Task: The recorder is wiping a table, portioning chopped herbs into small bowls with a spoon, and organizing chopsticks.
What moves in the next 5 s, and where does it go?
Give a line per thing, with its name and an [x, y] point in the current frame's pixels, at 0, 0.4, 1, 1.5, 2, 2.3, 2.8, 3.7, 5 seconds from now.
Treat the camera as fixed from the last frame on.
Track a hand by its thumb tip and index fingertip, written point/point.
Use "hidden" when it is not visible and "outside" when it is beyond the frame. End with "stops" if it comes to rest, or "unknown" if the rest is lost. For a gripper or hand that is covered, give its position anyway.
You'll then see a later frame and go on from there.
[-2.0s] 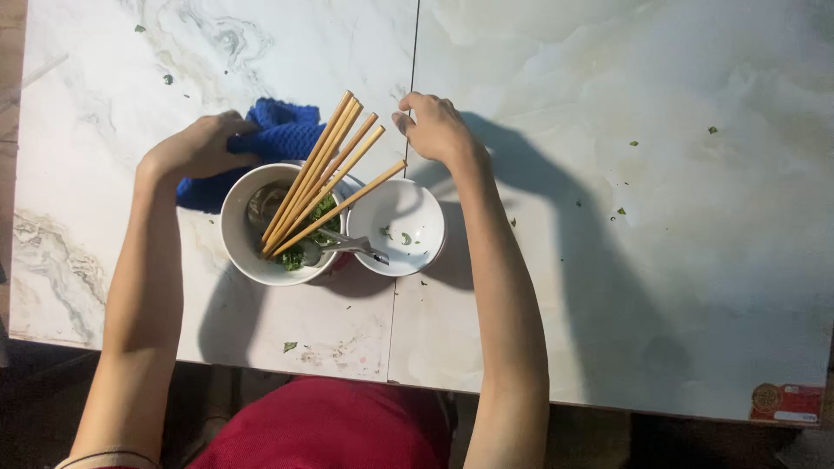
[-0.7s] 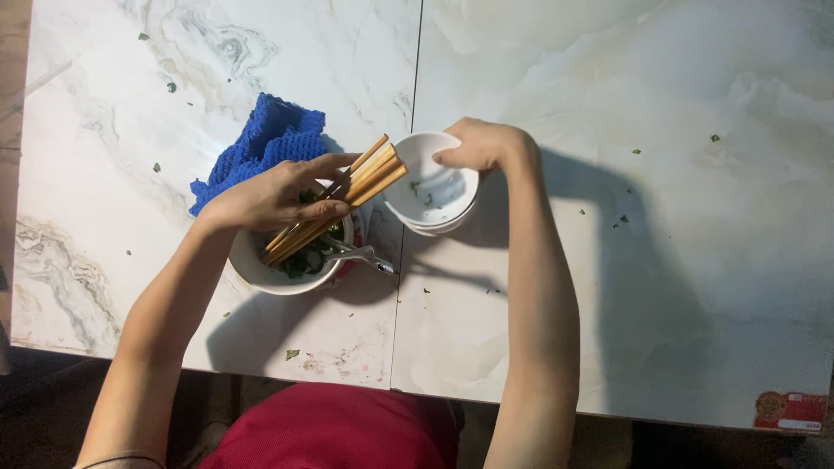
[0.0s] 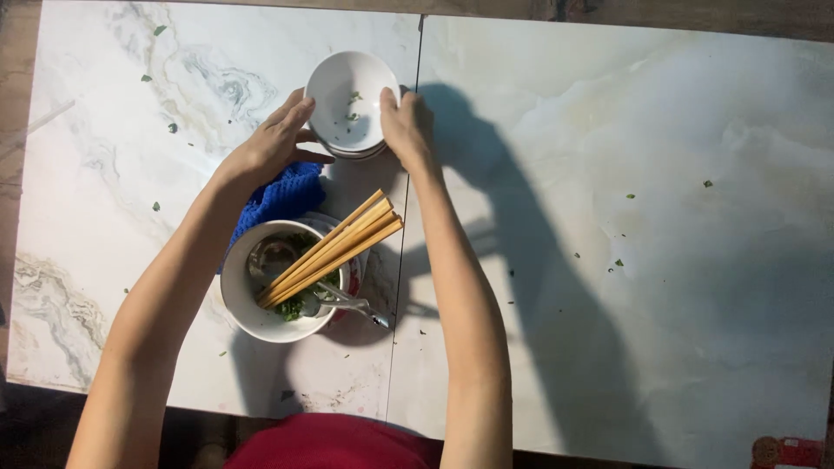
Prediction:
small white bowl: [352, 100] [330, 92] [459, 88] [436, 75] [436, 100] [436, 147] [443, 146] [465, 116] [465, 116]
small white bowl: [352, 113] [330, 95] [328, 93] [286, 27] [285, 65] [299, 95] [300, 91] [282, 70] [300, 96]
small white bowl: [353, 122] [346, 122] [334, 120] [334, 120] [334, 120] [334, 120] [334, 120] [348, 186] [384, 63]
left hand: [309, 100]/[322, 87] [295, 95]/[310, 87] [296, 87]/[299, 75] [257, 42]/[260, 31] [261, 75]/[269, 69] [275, 91]/[284, 85] [274, 93]/[283, 89] [282, 105]/[249, 39] [270, 117]/[239, 60]
right hand: [387, 89]/[400, 105] [361, 70]/[371, 54] [493, 92]/[485, 115] [459, 89]/[466, 92] [477, 116]/[497, 96] [471, 138]/[459, 111] [477, 143]/[464, 114] [368, 164]/[368, 153] [316, 192]/[335, 172]

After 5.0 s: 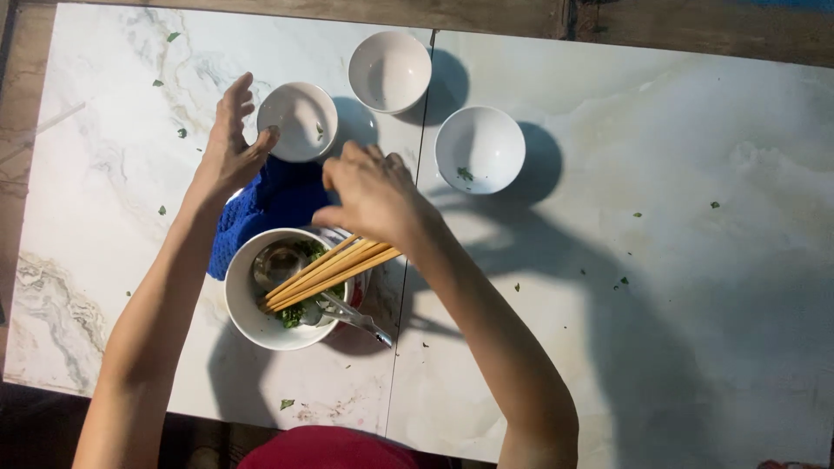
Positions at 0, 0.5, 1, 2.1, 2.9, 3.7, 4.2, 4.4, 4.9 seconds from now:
bunch of wooden chopsticks: [331, 270] [343, 248] [344, 137] [218, 172] [213, 175] [207, 163] [247, 174] [271, 168] [265, 178]
metal spoon: [343, 317] [343, 317] [343, 317] [319, 281] [328, 161] [198, 184] [239, 188] [256, 185] [250, 184]
large round metal spoon: [280, 267] [280, 267] [280, 267] [297, 252] [307, 126] [167, 116] [280, 109] [276, 109] [294, 110]
left hand: [276, 131]/[246, 74] [282, 157]/[271, 108] [173, 154]/[124, 116] [209, 111]/[194, 154] [207, 126]/[214, 157] [208, 111]/[204, 128] [246, 124]/[269, 133] [279, 133]/[291, 131] [281, 149]/[278, 172]
right hand: [321, 210]/[340, 189] [348, 240]/[340, 213] [382, 201]/[397, 190] [368, 269]/[372, 272] [341, 199]/[351, 228] [321, 202]/[347, 202] [319, 187]/[333, 184] [279, 197]/[308, 196] [290, 210]/[300, 218]

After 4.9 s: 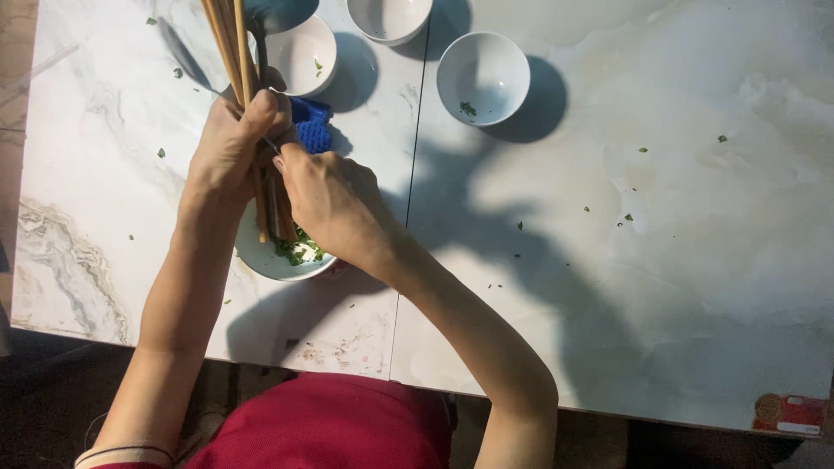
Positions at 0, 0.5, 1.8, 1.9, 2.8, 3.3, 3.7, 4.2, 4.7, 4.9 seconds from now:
large white bowl of herbs: [291, 224] [291, 224] [332, 78] [322, 72] [299, 59] [242, 37] [231, 42] [278, 61] [311, 81] [325, 91]
bunch of wooden chopsticks: [250, 117] [207, 117] [224, 115] [221, 114] [204, 113] [176, 114] [168, 121] [180, 117] [212, 120] [225, 123]
metal spoon: [227, 100] [359, 141] [415, 38] [400, 37] [318, 117] [360, 21] [399, 6] [327, 53] [338, 139] [335, 135]
large round metal spoon: [274, 20] [221, 23] [217, 45] [207, 49] [191, 42] [145, 51] [138, 57] [169, 48] [204, 49] [227, 55]
left hand: [267, 90]/[266, 119] [250, 99]/[238, 80] [262, 114]/[268, 103] [253, 113]/[266, 106] [253, 104]/[244, 100] [210, 93]/[206, 104] [198, 98]/[194, 114] [241, 115]/[216, 69] [269, 126]/[236, 71] [279, 129]/[257, 71]
right hand: [281, 160]/[292, 169] [338, 144]/[354, 135] [388, 78]/[398, 95] [371, 82]/[413, 53] [336, 129]/[346, 140] [391, 52]/[393, 46] [425, 32]/[429, 25] [361, 103]/[359, 63] [371, 151]/[368, 148] [360, 144]/[359, 136]

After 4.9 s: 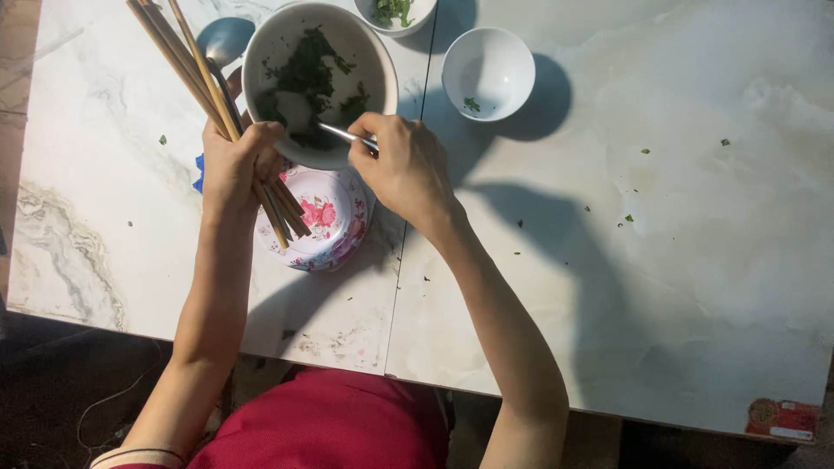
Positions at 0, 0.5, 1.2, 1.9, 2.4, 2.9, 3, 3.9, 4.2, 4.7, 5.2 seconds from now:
large white bowl of herbs: [319, 85] [204, 36] [189, 18] [311, 61] [312, 49] [313, 37] [312, 39] [230, 33] [162, 28] [207, 26] [245, 36]
bunch of wooden chopsticks: [222, 117] [130, 108] [130, 100] [226, 105] [234, 96] [241, 90] [238, 90] [174, 94] [136, 115] [140, 94] [168, 94]
metal spoon: [331, 130] [356, 54] [309, 12] [349, 113] [390, 75] [478, 52] [510, 66] [446, 65] [326, 32] [282, 26] [311, 89]
large round metal spoon: [224, 48] [94, 34] [69, 14] [202, 22] [213, 25] [216, 19] [217, 20] [136, 30] [43, 23] [86, 13] [121, 10]
left hand: [276, 124]/[254, 65] [179, 85]/[167, 88] [168, 72]/[142, 57] [273, 97]/[239, 40] [276, 82]/[258, 48] [279, 69]/[262, 55] [280, 73]/[264, 54] [196, 61]/[202, 69] [141, 67]/[129, 70] [180, 68]/[149, 46] [208, 80]/[174, 37]
right hand: [357, 141]/[356, 132] [387, 88]/[391, 82] [340, 62]/[335, 21] [377, 119]/[381, 135] [415, 95]/[412, 93] [505, 89]/[499, 83] [528, 97]/[532, 88] [475, 96]/[468, 92] [356, 80]/[357, 57] [328, 71]/[325, 44] [339, 103]/[339, 96]

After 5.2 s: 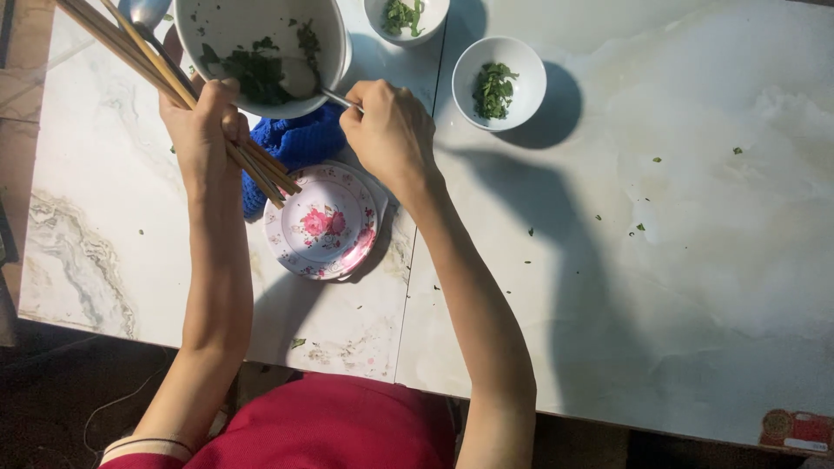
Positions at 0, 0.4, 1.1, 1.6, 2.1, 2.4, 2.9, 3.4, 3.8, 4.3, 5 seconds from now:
large white bowl of herbs: [261, 42] [266, 47] [166, 26] [307, 55] [254, 49] [232, 55] [229, 48] [237, 35] [254, 35] [242, 28] [223, 53]
bunch of wooden chopsticks: [186, 96] [190, 101] [136, 112] [236, 105] [205, 117] [181, 119] [183, 111] [188, 111] [205, 114] [197, 109] [179, 112]
metal spoon: [323, 91] [291, 85] [334, 35] [354, 73] [284, 88] [248, 97] [248, 84] [255, 86] [272, 91] [262, 83] [246, 82]
large round metal spoon: [145, 17] [160, 23] [70, 41] [226, 51] [225, 162] [210, 168] [212, 162] [220, 163] [232, 168] [225, 161] [209, 160]
pink floral plate: [321, 221] [321, 221] [321, 221] [321, 221] [321, 221] [324, 207] [379, 160] [378, 109] [375, 112] [379, 104] [379, 104]
white square plate: hidden hidden hidden hidden hidden [332, 238] [332, 238] [332, 238] [332, 238] [323, 245] [376, 212]
left hand: [225, 83]/[194, 43] [228, 86]/[214, 73] [146, 71]/[142, 76] [259, 91]/[258, 94] [207, 80]/[214, 90] [186, 86]/[196, 95] [180, 72]/[195, 83] [191, 77]/[196, 87] [211, 83]/[216, 90] [201, 77]/[204, 90] [182, 76]/[186, 87]
right hand: [350, 105]/[350, 99] [325, 100]/[324, 93] [365, 75]/[365, 54] [363, 85]/[383, 41] [350, 180]/[378, 166] [353, 178]/[358, 160] [420, 143]/[433, 137] [413, 127]/[418, 118] [388, 134]/[434, 118] [356, 213]/[363, 192] [405, 127]/[438, 113]

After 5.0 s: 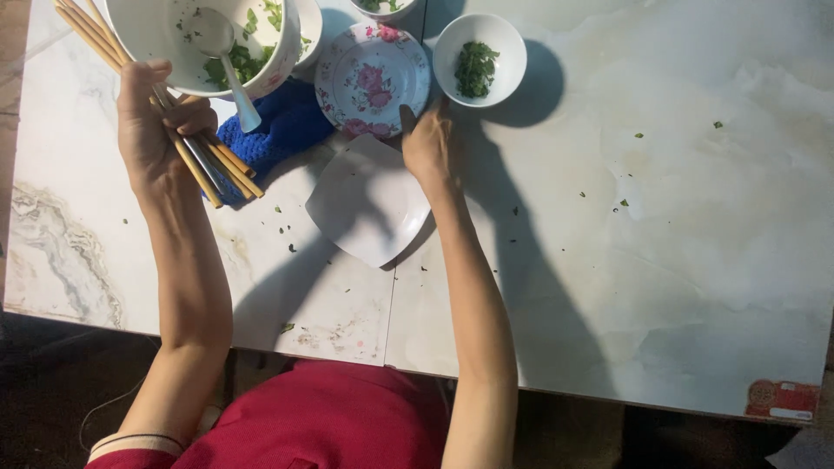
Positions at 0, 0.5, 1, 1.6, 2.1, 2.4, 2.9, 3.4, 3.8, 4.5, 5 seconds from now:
large white bowl of herbs: [201, 33] [197, 30] [233, 16] [232, 24] [215, 27] [182, 21] [201, 17] [239, 24] [235, 28] [262, 38] [274, 40]
bunch of wooden chopsticks: [156, 98] [153, 99] [179, 90] [180, 96] [170, 97] [139, 95] [152, 92] [188, 96] [186, 99] [196, 99] [200, 97]
metal spoon: [227, 65] [224, 58] [259, 62] [258, 70] [243, 65] [213, 60] [228, 62] [264, 69] [260, 72] [274, 72] [317, 34]
large round metal spoon: [192, 149] [191, 147] [216, 145] [217, 151] [206, 148] [180, 147] [192, 145] [226, 149] [221, 152] [240, 162] [238, 155]
pink floral plate: [373, 81] [337, 92] [339, 81] [339, 81] [344, 72] [318, 88] [311, 109] stops
white square plate: [370, 201] [353, 213] [361, 214] [423, 170] [434, 147] [434, 147] [434, 147] [429, 112] [434, 104] [438, 110] [438, 110]
left hand: [157, 58]/[163, 71] [151, 55]/[153, 65] [191, 57]/[193, 64] [192, 65]/[197, 70] [175, 61]/[176, 70] [141, 57]/[146, 68] [156, 55]/[158, 67] [201, 66]/[201, 73] [194, 68]/[193, 78] [217, 83]/[210, 83] [227, 67]/[224, 52]
right hand: [398, 111]/[433, 95] [376, 121]/[395, 101] [401, 173]/[406, 164] [364, 177]/[401, 126] [354, 134]/[356, 91] [307, 147]/[304, 126] [359, 172]/[374, 140] [367, 147]/[393, 102] [376, 149]/[401, 97] [293, 131]/[341, 93] [325, 36]/[327, 33]

